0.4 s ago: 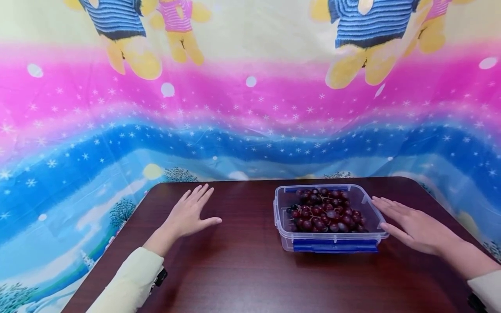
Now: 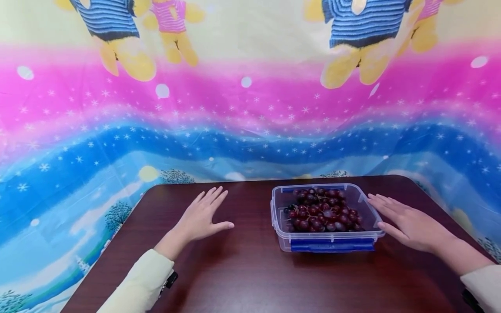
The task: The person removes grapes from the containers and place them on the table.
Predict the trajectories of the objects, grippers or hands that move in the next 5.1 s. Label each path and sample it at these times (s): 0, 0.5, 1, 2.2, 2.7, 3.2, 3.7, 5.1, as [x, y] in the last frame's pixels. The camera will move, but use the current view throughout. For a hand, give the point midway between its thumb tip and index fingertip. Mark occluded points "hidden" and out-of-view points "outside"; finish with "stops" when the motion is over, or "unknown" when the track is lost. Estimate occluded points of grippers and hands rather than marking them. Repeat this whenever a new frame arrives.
bunch of red grapes: [323, 210] [323, 210] [323, 210] [323, 210] [323, 210] [323, 210] [323, 210] [338, 211]
left hand: [232, 208] [256, 210] [280, 206] [333, 215] [338, 216] [335, 216] [335, 218] [331, 219]

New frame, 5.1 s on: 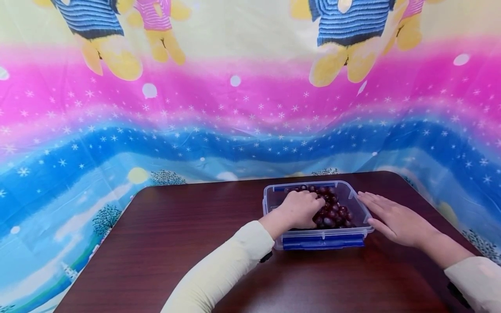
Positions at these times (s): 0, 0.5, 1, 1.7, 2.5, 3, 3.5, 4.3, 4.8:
bunch of red grapes: [326, 210] [326, 209] [325, 209] [325, 209] [325, 208] [323, 207] [315, 201] [286, 176] [262, 168]
left hand: [322, 217] [321, 217] [320, 216] [321, 211] [326, 196] [326, 190] [320, 179] [287, 160] [262, 154]

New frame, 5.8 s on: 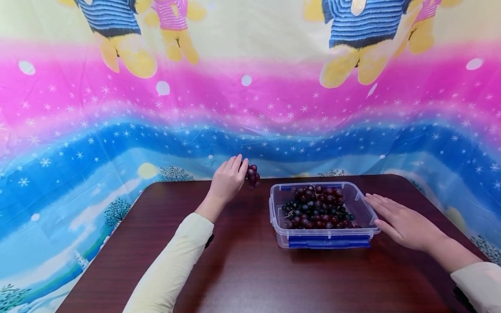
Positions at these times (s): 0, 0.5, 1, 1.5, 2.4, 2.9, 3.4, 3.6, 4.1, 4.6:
bunch of red grapes: [249, 176] [251, 180] [253, 185] [254, 188] [255, 189] stops
left hand: [248, 164] [249, 168] [249, 173] [247, 182] [247, 187] [251, 189] [254, 196] stops

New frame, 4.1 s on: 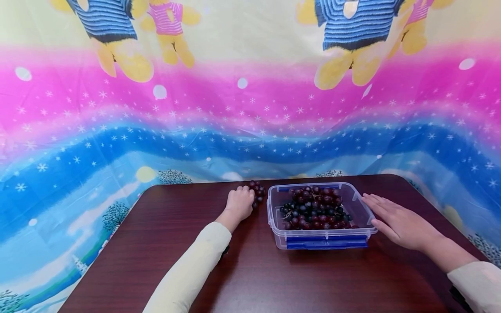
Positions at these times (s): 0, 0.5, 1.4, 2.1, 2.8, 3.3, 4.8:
left hand: [253, 199] [253, 200] [257, 195] [274, 184] [301, 190] [317, 196] [322, 202]

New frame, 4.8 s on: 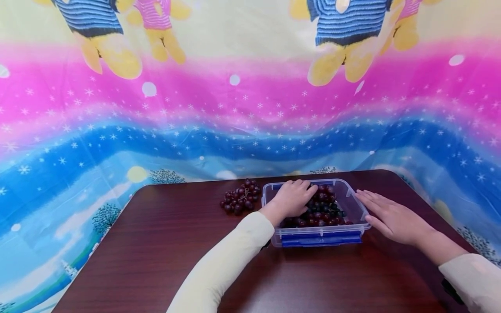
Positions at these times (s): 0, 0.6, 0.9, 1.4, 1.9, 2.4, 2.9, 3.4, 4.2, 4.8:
bunch of red grapes: [316, 193] [317, 193] [317, 193] [317, 193] [318, 193] [318, 193] [316, 191] [310, 190] [302, 187] [294, 179]
left hand: [317, 199] [316, 197] [317, 196] [316, 196] [317, 194] [317, 189] [317, 184] [311, 181] [305, 172] [297, 164]

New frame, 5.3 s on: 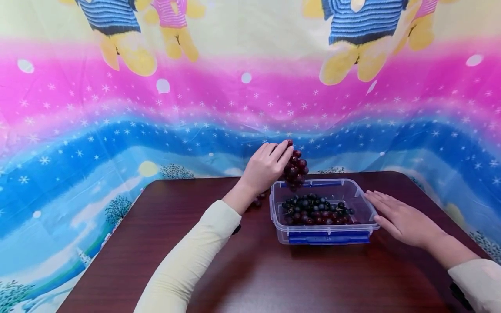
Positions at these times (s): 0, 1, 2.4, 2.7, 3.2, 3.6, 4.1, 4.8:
bunch of red grapes: [292, 166] [248, 162] [215, 172] [214, 176] [211, 180] [211, 183] [208, 185] [203, 186]
left hand: [292, 150] [245, 147] [213, 162] [210, 168] [207, 174] [206, 181] [199, 190] [196, 196]

